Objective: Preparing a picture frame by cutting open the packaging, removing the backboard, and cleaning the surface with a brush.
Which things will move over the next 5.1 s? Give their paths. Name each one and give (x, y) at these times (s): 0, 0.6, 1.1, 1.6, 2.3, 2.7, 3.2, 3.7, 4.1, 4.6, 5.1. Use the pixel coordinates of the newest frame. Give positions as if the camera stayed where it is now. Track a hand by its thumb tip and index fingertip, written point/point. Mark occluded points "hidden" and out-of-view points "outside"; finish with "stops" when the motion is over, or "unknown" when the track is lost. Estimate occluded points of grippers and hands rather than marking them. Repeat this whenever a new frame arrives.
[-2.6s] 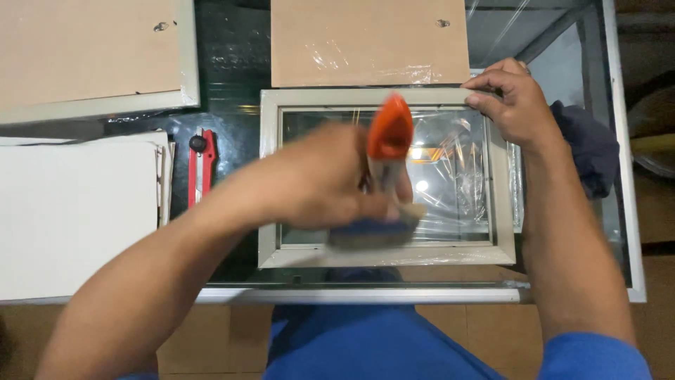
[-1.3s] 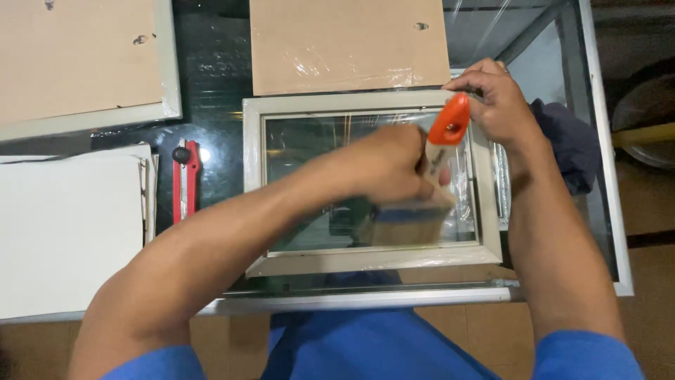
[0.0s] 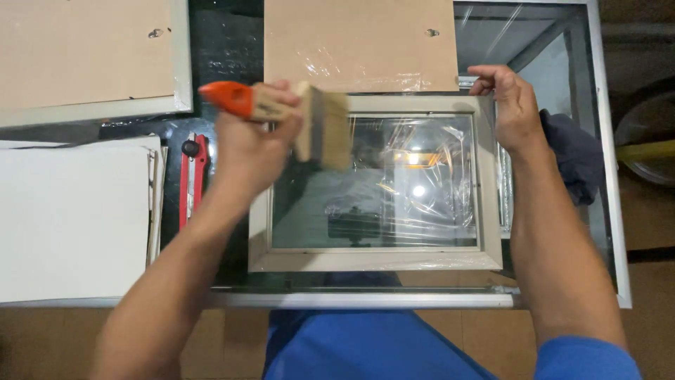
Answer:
wide paintbrush with orange-tipped wooden handle: (283, 110) (273, 196) (327, 133) (377, 185) (480, 124) (503, 263) (219, 222) (351, 173) (297, 169) (351, 123) (472, 138)
left hand: (301, 123)/(298, 109) (273, 222)/(288, 217) (330, 155)/(343, 143) (368, 194)/(402, 175) (474, 133)/(490, 131) (508, 278)/(527, 261) (249, 227)/(236, 217) (344, 179)/(346, 125) (248, 91)/(255, 89) (267, 95)/(259, 107) (266, 95)/(259, 106)
right hand: (504, 72)/(470, 73) (463, 96)/(462, 96) (456, 106)/(462, 98) (455, 106)/(461, 100) (503, 72)/(472, 75) (510, 70)/(475, 72) (500, 73)/(476, 72) (350, 223)/(343, 179) (295, 184)/(283, 169) (342, 120)/(329, 102) (433, 135)/(431, 117)

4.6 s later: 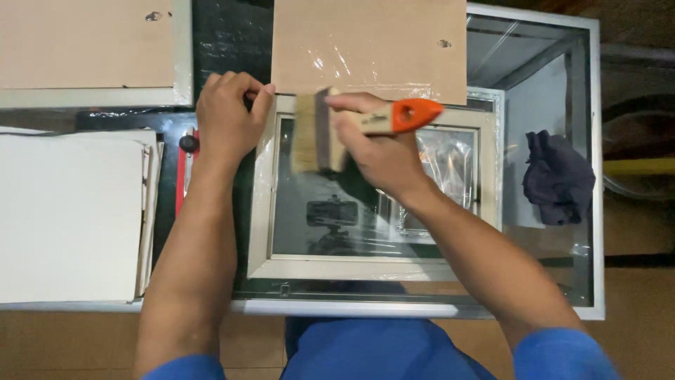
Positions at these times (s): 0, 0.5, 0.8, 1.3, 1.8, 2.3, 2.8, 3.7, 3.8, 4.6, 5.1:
wide paintbrush with orange-tipped wooden handle: (359, 125) (481, 148) (376, 176) (348, 224) (583, 234) (511, 70) (483, 157) (421, 129) (406, 176) (396, 283) (321, 302)
left hand: (267, 88)/(258, 100) (266, 87)/(257, 99) (266, 89)/(256, 97) (255, 81)/(249, 94) (264, 82)/(257, 94) (261, 82)/(253, 92) (262, 82)/(253, 89) (263, 86)/(257, 97) (263, 86)/(257, 96) (281, 96)/(262, 90) (282, 97)/(263, 90)
right hand: (349, 121)/(337, 102) (442, 143)/(440, 125) (364, 183)/(353, 166) (331, 222)/(323, 198) (541, 240)/(541, 209) (488, 87)/(494, 64) (467, 173)/(458, 157) (410, 143)/(405, 123) (400, 187)/(390, 166) (388, 282)/(366, 257) (335, 300)/(301, 269)

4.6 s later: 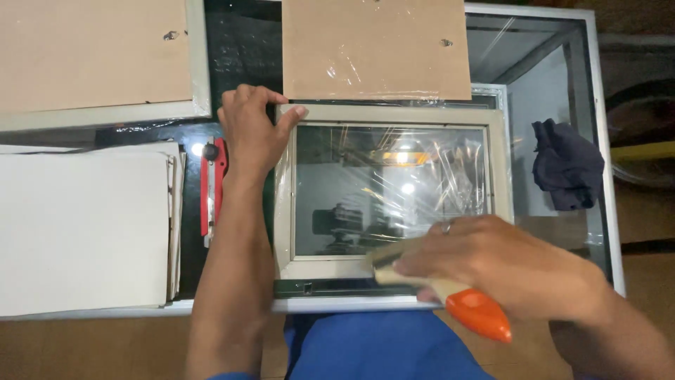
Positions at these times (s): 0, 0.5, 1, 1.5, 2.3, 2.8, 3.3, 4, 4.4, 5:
wide paintbrush with orange-tipped wooden handle: (432, 285) (360, 306) (334, 289) (367, 253) (372, 229) (427, 214) (568, 184) (585, 115) (522, 127) (470, 148)
left hand: (302, 110)/(283, 105) (303, 110)/(285, 104) (283, 100)/(279, 103) (293, 102)/(284, 104) (290, 105)/(287, 102) (284, 100)/(283, 104) (287, 103)/(285, 105) (287, 102)/(285, 103) (288, 97)/(282, 102) (297, 102)/(285, 104)
right hand: (424, 285)/(400, 261) (373, 303)/(338, 275) (331, 289)/(308, 263) (353, 256)/(347, 236) (358, 234)/(354, 217) (404, 220)/(400, 201) (542, 182)/(539, 169) (560, 109)/(558, 92) (502, 138)/(499, 119) (453, 162)/(441, 145)

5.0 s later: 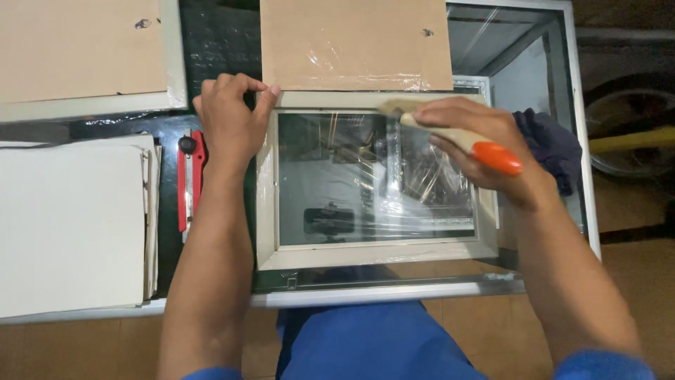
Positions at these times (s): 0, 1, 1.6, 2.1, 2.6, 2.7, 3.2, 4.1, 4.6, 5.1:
wide paintbrush with orange-tipped wooden handle: (445, 132) (358, 209) (380, 202) (414, 111) (465, 191) (433, 183) (480, 174) (472, 180) (497, 90) (451, 73)
left hand: (275, 93)/(263, 94) (254, 85)/(254, 85) (265, 90)/(262, 94) (272, 92)/(263, 95) (357, 162)/(348, 95) (407, 227)/(406, 144) (472, 204)/(473, 177) (484, 197)/(482, 176) (486, 110)/(495, 78) (457, 82)/(455, 63)
right hand: (429, 147)/(417, 130) (342, 212)/(317, 201) (353, 216)/(341, 183) (398, 120)/(395, 91) (463, 212)/(453, 180) (432, 210)/(423, 188) (531, 76)/(494, 81) (467, 114)/(462, 104) (474, 110)/(471, 107) (472, 116)/(467, 101)

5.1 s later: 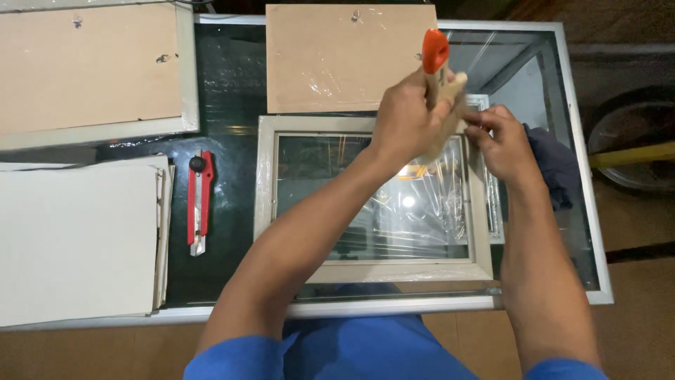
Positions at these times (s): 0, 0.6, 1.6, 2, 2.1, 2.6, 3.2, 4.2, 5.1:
wide paintbrush with orange-tipped wooden handle: (440, 93) (293, 111) (393, 225) (340, 251) (280, 260) (292, 170) (366, 236) (370, 167) (389, 141)
left hand: (445, 102)/(444, 84) (305, 98)/(298, 91) (398, 241)/(407, 219) (346, 265)/(353, 246) (292, 273)/(297, 254) (287, 200)/(309, 173) (386, 255)/(387, 242) (399, 169)/(392, 160) (402, 149)/(399, 144)
right hand: (469, 133)/(464, 119) (456, 136)/(458, 114) (459, 137)/(455, 120) (459, 135)/(455, 117) (459, 137)/(454, 118) (458, 135)/(453, 115) (459, 136)/(454, 118) (474, 114)/(451, 113) (477, 113)/(454, 116)

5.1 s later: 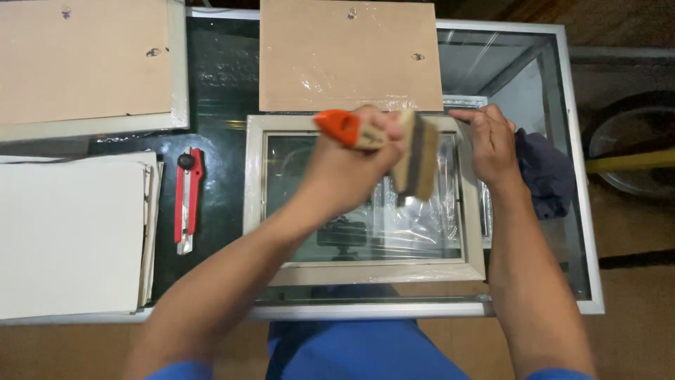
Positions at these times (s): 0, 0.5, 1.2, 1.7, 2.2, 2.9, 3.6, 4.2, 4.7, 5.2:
wide paintbrush with orange-tipped wooden handle: (384, 142) (209, 125) (338, 263) (409, 319) (446, 305) (494, 269) (260, 123) (414, 183) (261, 200) (324, 246)
left hand: (397, 150)/(394, 145) (237, 131)/(234, 128) (321, 265)/(346, 265) (382, 319)/(413, 314) (429, 309)/(473, 313) (487, 282)/(506, 276) (270, 117)/(265, 112) (420, 186)/(425, 178) (288, 210)/(295, 204) (335, 254)/(334, 254)
right hand: (476, 115)/(453, 117) (457, 131)/(455, 117) (455, 129)/(454, 114) (455, 131)/(455, 116) (481, 113)/(457, 118) (509, 106)/(469, 96) (458, 126)/(456, 112) (459, 124)/(456, 112) (457, 127)/(457, 114) (456, 130)/(458, 116)

